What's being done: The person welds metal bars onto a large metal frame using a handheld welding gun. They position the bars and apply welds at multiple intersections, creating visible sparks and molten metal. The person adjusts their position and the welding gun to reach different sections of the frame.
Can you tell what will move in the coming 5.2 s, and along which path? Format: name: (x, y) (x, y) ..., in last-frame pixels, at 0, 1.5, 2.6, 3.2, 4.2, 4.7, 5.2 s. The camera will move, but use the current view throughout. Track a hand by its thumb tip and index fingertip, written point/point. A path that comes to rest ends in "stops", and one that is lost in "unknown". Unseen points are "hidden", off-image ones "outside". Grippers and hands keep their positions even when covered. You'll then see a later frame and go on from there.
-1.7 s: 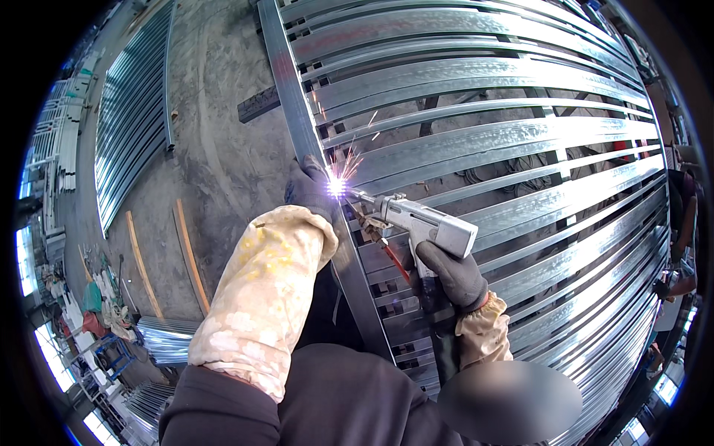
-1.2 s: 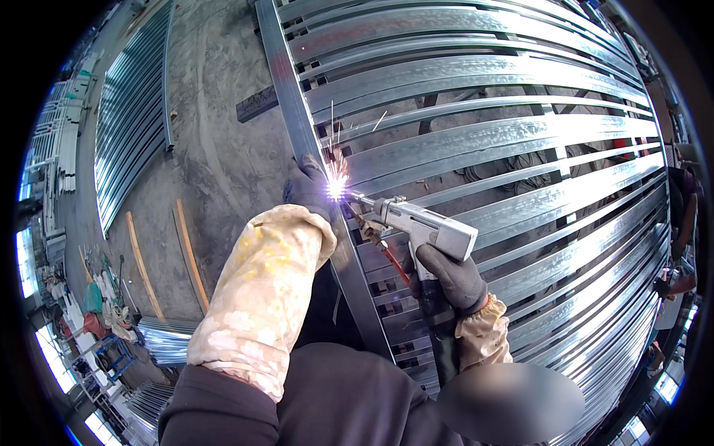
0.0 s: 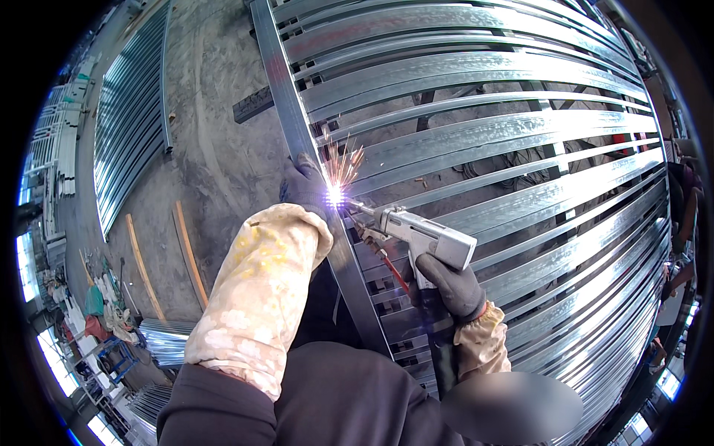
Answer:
silver handheld welding gun: (425, 236) (409, 201) (410, 201) (412, 205) (434, 217) (446, 263) (437, 261)
right hand: (419, 260)/(410, 252) (405, 217)/(390, 231) (405, 219)/(393, 236) (404, 224)/(394, 231) (429, 237)/(416, 236) (444, 285)/(433, 275) (436, 281)/(424, 285)

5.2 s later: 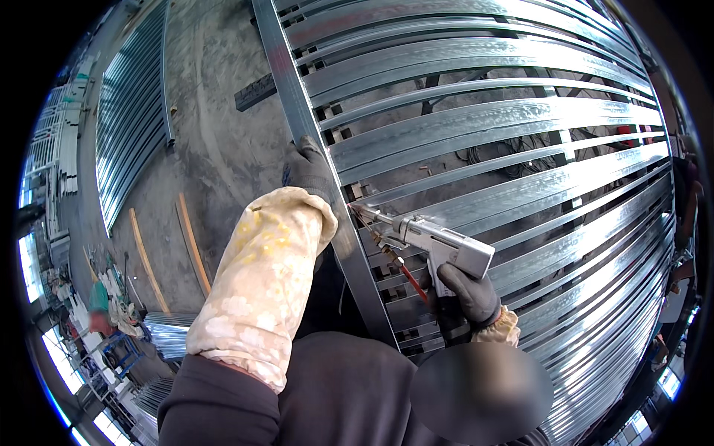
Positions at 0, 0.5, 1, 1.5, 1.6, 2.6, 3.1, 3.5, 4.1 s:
silver handheld welding gun: (444, 245) (443, 245) (444, 248) (443, 251) (444, 252) (457, 275) (450, 276) stops
right hand: (443, 265)/(431, 270) (440, 268)/(431, 267) (443, 268)/(431, 266) (444, 271)/(432, 265) (443, 274)/(430, 268) (453, 298)/(443, 273) (447, 298)/(436, 276) (446, 298)/(435, 279) (445, 298)/(434, 289)

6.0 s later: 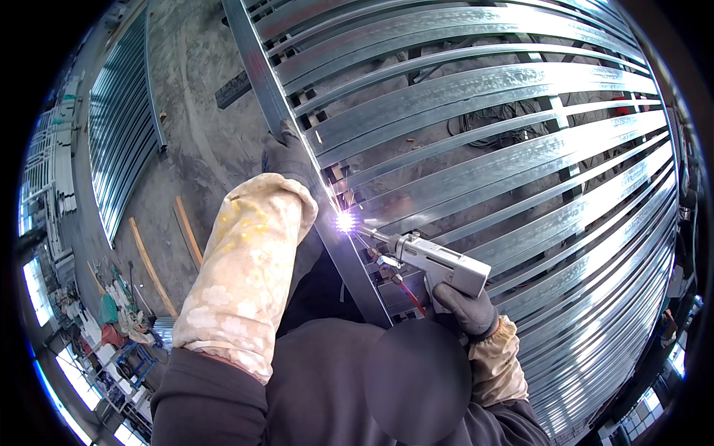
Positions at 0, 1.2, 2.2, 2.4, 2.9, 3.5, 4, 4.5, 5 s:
silver handheld welding gun: (440, 264) (443, 273) (444, 278) (444, 280) (446, 284) (447, 288) (448, 291) (449, 295) (466, 300)
right hand: (437, 289)/(428, 277) (441, 296)/(432, 279) (443, 303)/(432, 287) (443, 305)/(431, 289) (443, 308)/(433, 283) (443, 312)/(435, 282) (445, 314)/(437, 291) (446, 317)/(435, 304) (462, 323)/(454, 298)

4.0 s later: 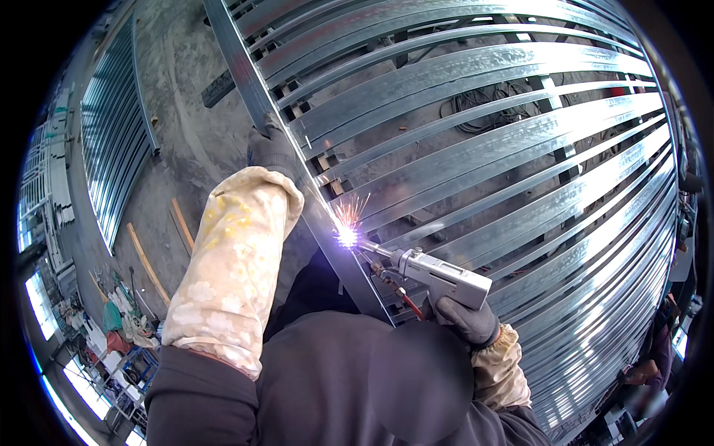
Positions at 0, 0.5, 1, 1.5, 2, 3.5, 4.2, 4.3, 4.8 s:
silver handheld welding gun: (443, 278) (444, 282) (462, 286) (558, 322) outside outside (514, 325) (503, 320) (483, 313)
left hand: (270, 112)/(265, 129) (271, 112)/(268, 129) (270, 113)/(266, 129) (273, 109)/(263, 128) (285, 105)/(280, 122) (324, 220)/(324, 221) (337, 233)/(326, 226) (332, 232)/(325, 226) (328, 237)/(319, 227)
right hand: (441, 302)/(432, 279) (442, 305)/(431, 292) (459, 311)/(450, 285) (546, 352)/(540, 324) outside outside (505, 345)/(496, 327) (498, 341)/(487, 317) (480, 330)/(466, 314)

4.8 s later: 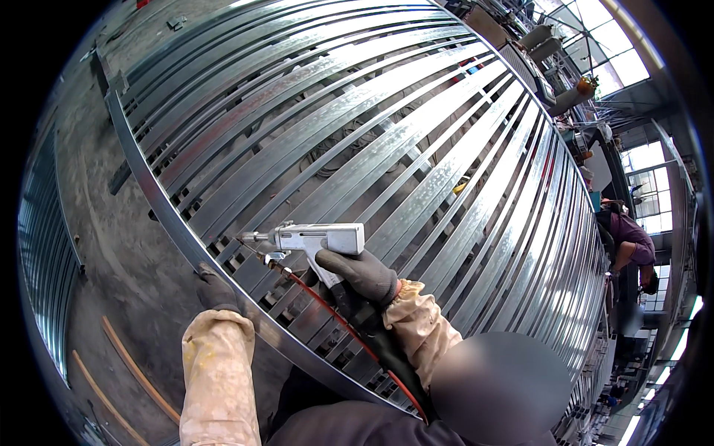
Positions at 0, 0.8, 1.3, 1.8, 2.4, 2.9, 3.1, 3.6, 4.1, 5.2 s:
silver handheld welding gun: (316, 240) (296, 248) (293, 249) (291, 251) (293, 251) (294, 252) (291, 253) (292, 255) (296, 254) (315, 265)
right hand: (319, 252)/(307, 253) (300, 265)/(296, 268) (297, 263)/(294, 272) (294, 264)/(293, 274) (297, 265)/(295, 273) (299, 260)/(296, 278) (296, 264)/(295, 279) (296, 267)/(294, 282) (300, 268)/(297, 277) (320, 279)/(314, 285)

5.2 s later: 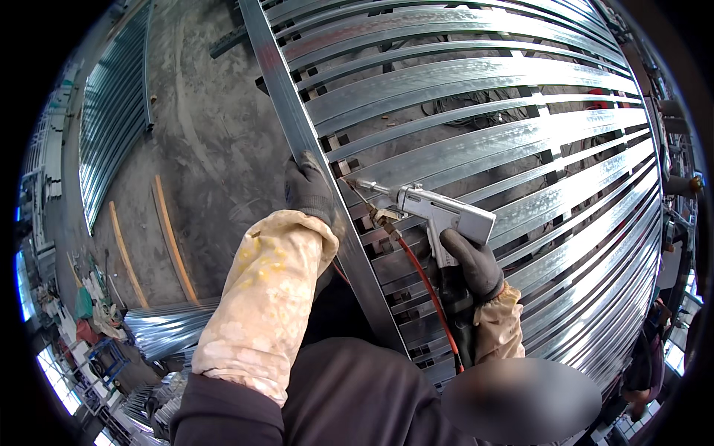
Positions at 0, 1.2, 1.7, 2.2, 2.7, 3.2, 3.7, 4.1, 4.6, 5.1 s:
silver handheld welding gun: (443, 215) (435, 213) (435, 212) (435, 214) (435, 216) (436, 220) (437, 224) (439, 226) (440, 229) (441, 233)
right hand: (444, 233)/(430, 235) (438, 228)/(421, 237) (435, 230)/(421, 234) (434, 233)/(423, 232) (433, 236)/(422, 234) (438, 236)/(423, 239) (439, 240)/(424, 244) (441, 241)/(426, 249) (441, 248)/(429, 247) (441, 252)/(429, 249)

